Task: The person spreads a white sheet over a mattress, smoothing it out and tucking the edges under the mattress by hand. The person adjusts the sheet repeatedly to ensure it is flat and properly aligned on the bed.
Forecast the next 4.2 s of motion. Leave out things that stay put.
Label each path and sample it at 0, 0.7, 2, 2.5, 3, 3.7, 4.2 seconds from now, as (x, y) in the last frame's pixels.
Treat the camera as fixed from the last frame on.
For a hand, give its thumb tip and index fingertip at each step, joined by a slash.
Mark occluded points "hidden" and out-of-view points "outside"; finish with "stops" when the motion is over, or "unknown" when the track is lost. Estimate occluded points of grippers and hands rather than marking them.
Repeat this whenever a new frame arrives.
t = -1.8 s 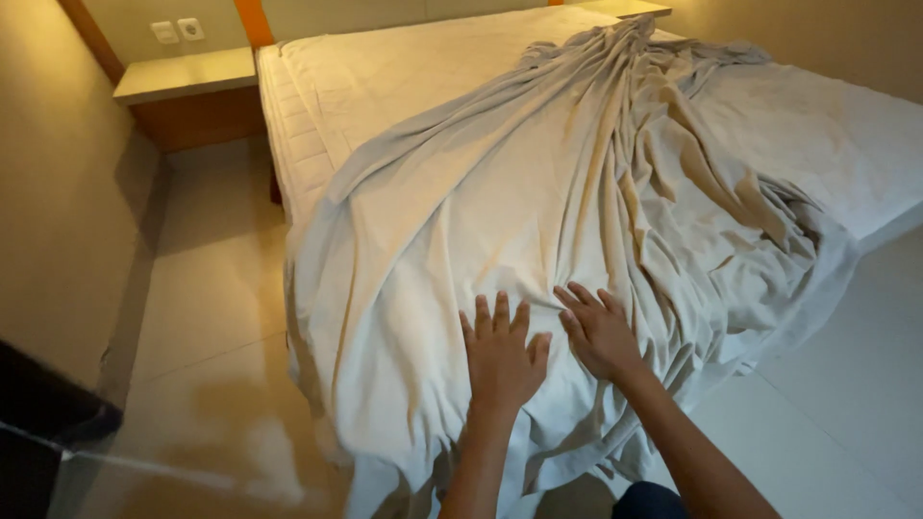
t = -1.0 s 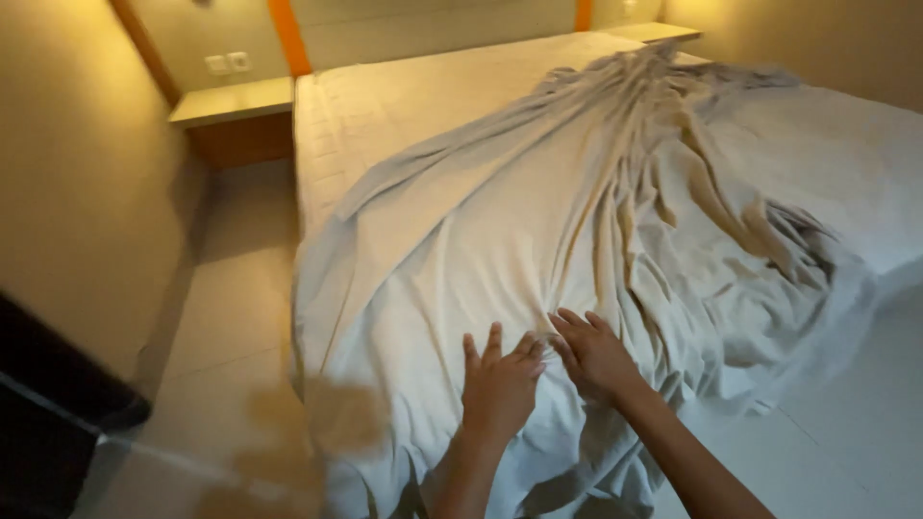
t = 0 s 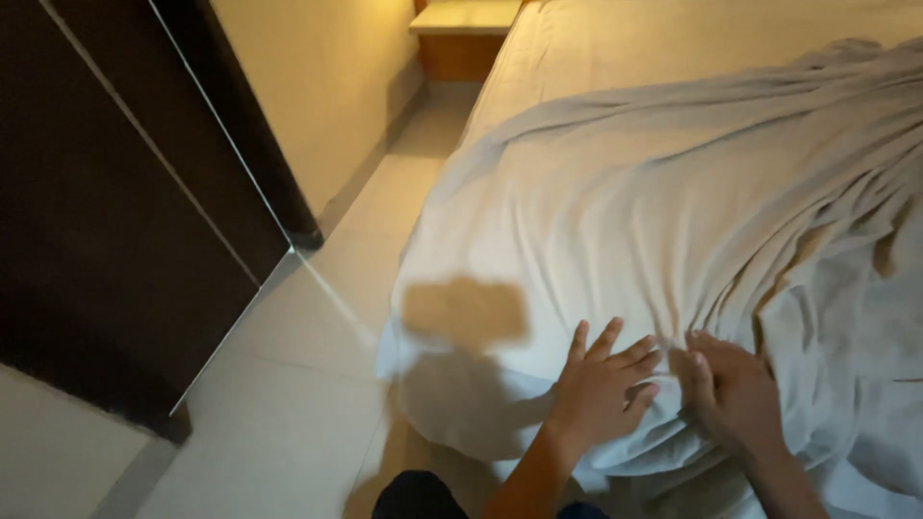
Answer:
white bed sheet: (685, 252) (718, 257) (678, 247) (761, 260) (769, 240) (753, 268) (716, 256)
left hand: (653, 390)/(660, 357) (657, 334)/(629, 286) (629, 300)/(626, 280) (660, 320)/(660, 284) (650, 306)/(652, 291) (784, 357)/(764, 312) (777, 354)/(749, 306)
right hand: (697, 357)/(687, 360) (669, 341)/(704, 295) (712, 341)/(721, 318) (777, 331)/(779, 315) (816, 325)/(841, 285) (804, 342)/(807, 310) (883, 368)/(881, 346)

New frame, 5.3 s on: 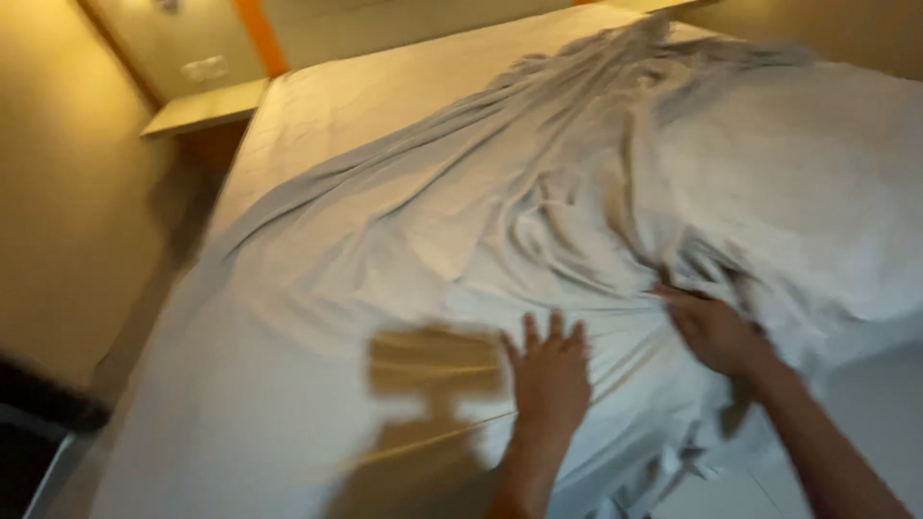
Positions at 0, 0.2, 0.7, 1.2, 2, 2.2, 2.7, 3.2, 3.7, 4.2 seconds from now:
white bed sheet: (498, 252) (511, 244) (504, 245) (516, 232) (519, 221) (516, 220) (525, 198) (559, 153) stops
left hand: (579, 350)/(571, 325) (593, 342)/(583, 314) (591, 341)/(571, 312) (684, 310)/(678, 253) (653, 315)/(630, 274) (649, 319)/(626, 274) (665, 270)/(643, 234) (702, 231)/(693, 194) (729, 209)/(716, 174) (729, 198)/(720, 176)
right hand: (673, 314)/(654, 293) (678, 305)/(659, 288) (678, 299)/(666, 279) (720, 287)/(721, 262) (694, 298)/(700, 271) (697, 295)/(705, 265) (691, 259)/(734, 218) (726, 220)/(742, 200) (745, 198)/(760, 185) (749, 179)/(760, 167)

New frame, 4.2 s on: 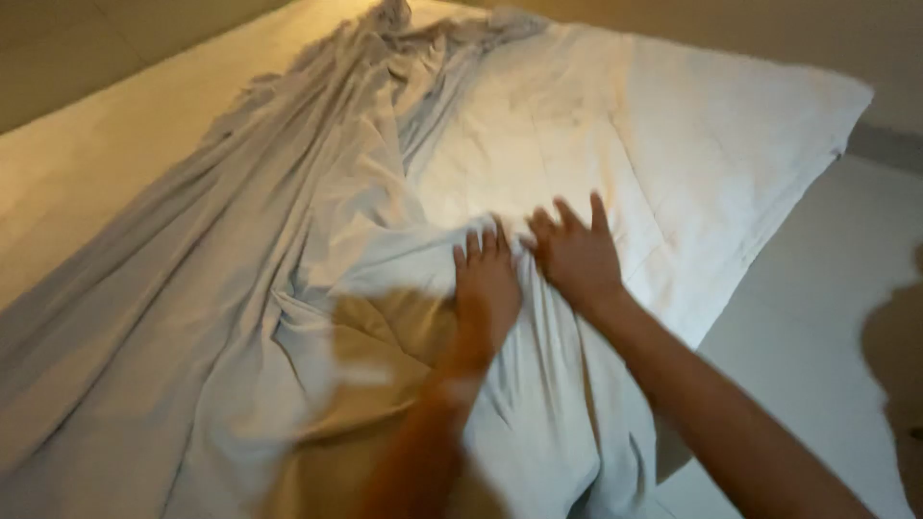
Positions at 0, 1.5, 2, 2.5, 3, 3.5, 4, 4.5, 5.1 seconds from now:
white bed sheet: (288, 296) (266, 345) (253, 390) (256, 380) (314, 316) (337, 277) (333, 279) (304, 319) (275, 387)
left hand: (519, 265)/(502, 236) (516, 347)/(498, 307) (478, 402)/(465, 354) (505, 328)/(501, 294) (559, 231)/(551, 211) (563, 202)/(552, 179) (567, 240)/(541, 206) (571, 341)/(567, 295) (570, 417)/(555, 371)
right hand: (529, 247)/(535, 225) (501, 420)/(540, 349) (504, 424)/(530, 373) (576, 352)/(580, 314) (633, 237)/(634, 216) (619, 200)/(625, 184) (600, 239)/(609, 218) (582, 313)/(590, 293) (598, 345)/(602, 315)

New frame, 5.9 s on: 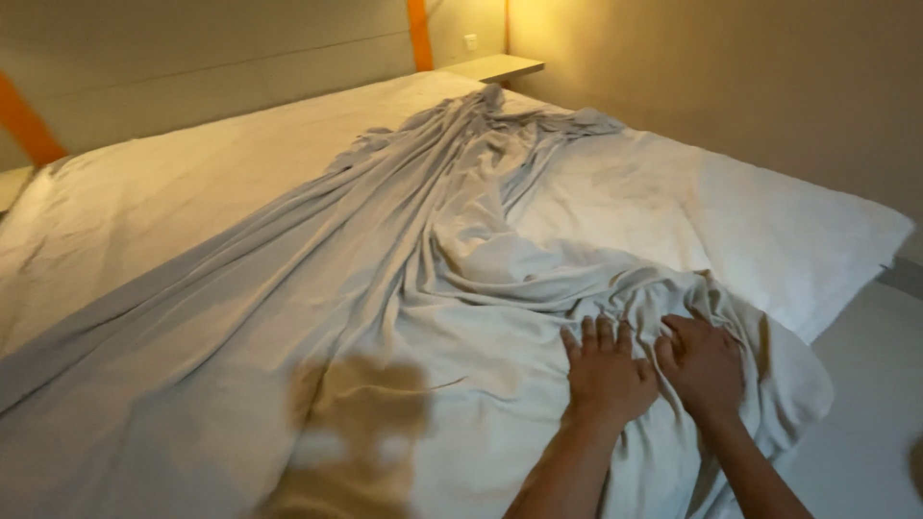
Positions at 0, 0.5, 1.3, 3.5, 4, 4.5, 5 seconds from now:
white bed sheet: (397, 303) (388, 291) (394, 282) (411, 368) (422, 375) (406, 381) (407, 379)
left hand: (645, 360)/(621, 317) (645, 363)/(618, 321) (652, 370)/(626, 325) (676, 391)/(665, 357) (644, 387)/(638, 359) (640, 390)/(639, 363) (636, 391)/(638, 366)
right hand: (664, 338)/(667, 318) (661, 340)/(663, 318) (672, 344)/(674, 319) (694, 359)/(709, 342) (696, 374)/(702, 339) stops

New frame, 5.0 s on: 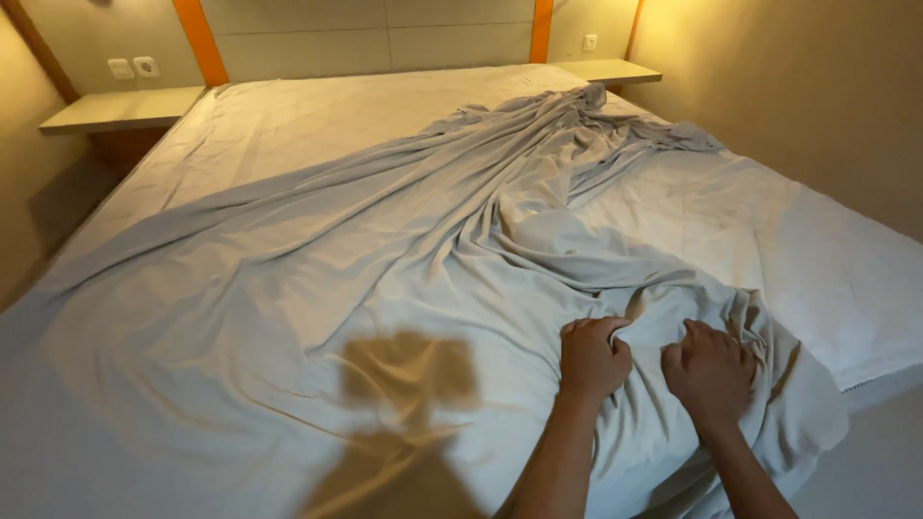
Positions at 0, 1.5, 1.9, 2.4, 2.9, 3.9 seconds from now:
white bed sheet: (440, 288) (438, 292) (447, 282) (481, 273) (522, 288) (527, 276)
left hand: (618, 341)/(626, 323) (610, 343)/(625, 332) (609, 340)/(623, 328) (621, 330)/(633, 317) (663, 338)/(657, 327) (661, 335)/(652, 320)
right hand: (677, 347)/(689, 324) (675, 355)/(688, 331) (674, 353)/(686, 328) (689, 336)/(704, 338) (729, 351)/(728, 328) (759, 316)/(791, 284)

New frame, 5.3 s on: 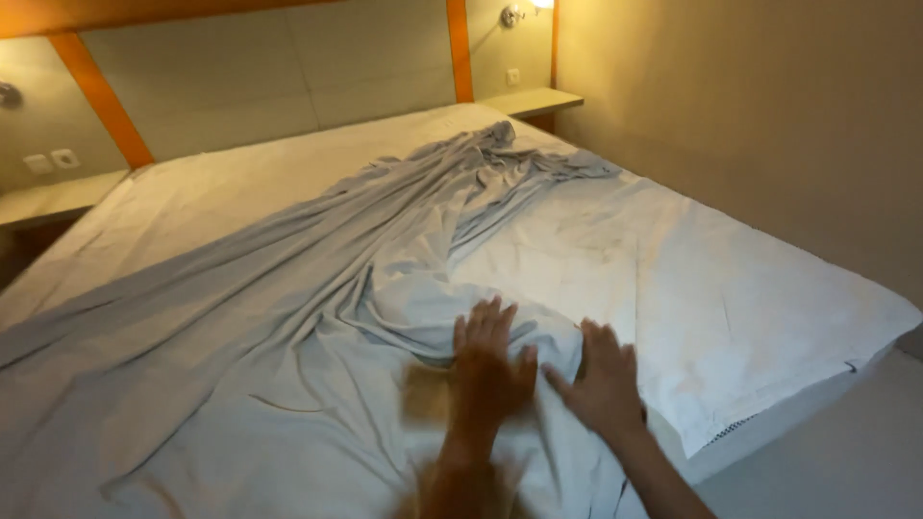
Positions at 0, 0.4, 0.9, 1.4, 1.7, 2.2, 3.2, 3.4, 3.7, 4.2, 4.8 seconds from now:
white bed sheet: (317, 346) (334, 326) (314, 344) (294, 348) (303, 345) (330, 325) (305, 354) (334, 336) (390, 301) (460, 265) (462, 269)
left hand: (530, 355)/(510, 310) (527, 351)/(521, 322) (455, 372)/(448, 330) (357, 419)/(362, 380) (371, 409)/(364, 359) (497, 362)/(478, 315) (504, 358)/(496, 321) (556, 336)/(551, 298) (608, 313)/(597, 275) (652, 282)/(638, 250) (682, 288)/(659, 254)
right hand: (549, 366)/(587, 320) (553, 366)/(565, 340) (480, 386)/(488, 354) (385, 442)/(389, 406) (404, 409)/(416, 369) (509, 374)/(542, 335) (564, 378)/(570, 337) (623, 354)/(630, 318) (664, 334)/(672, 303) (703, 306)/(710, 277) (717, 296)/(726, 272)

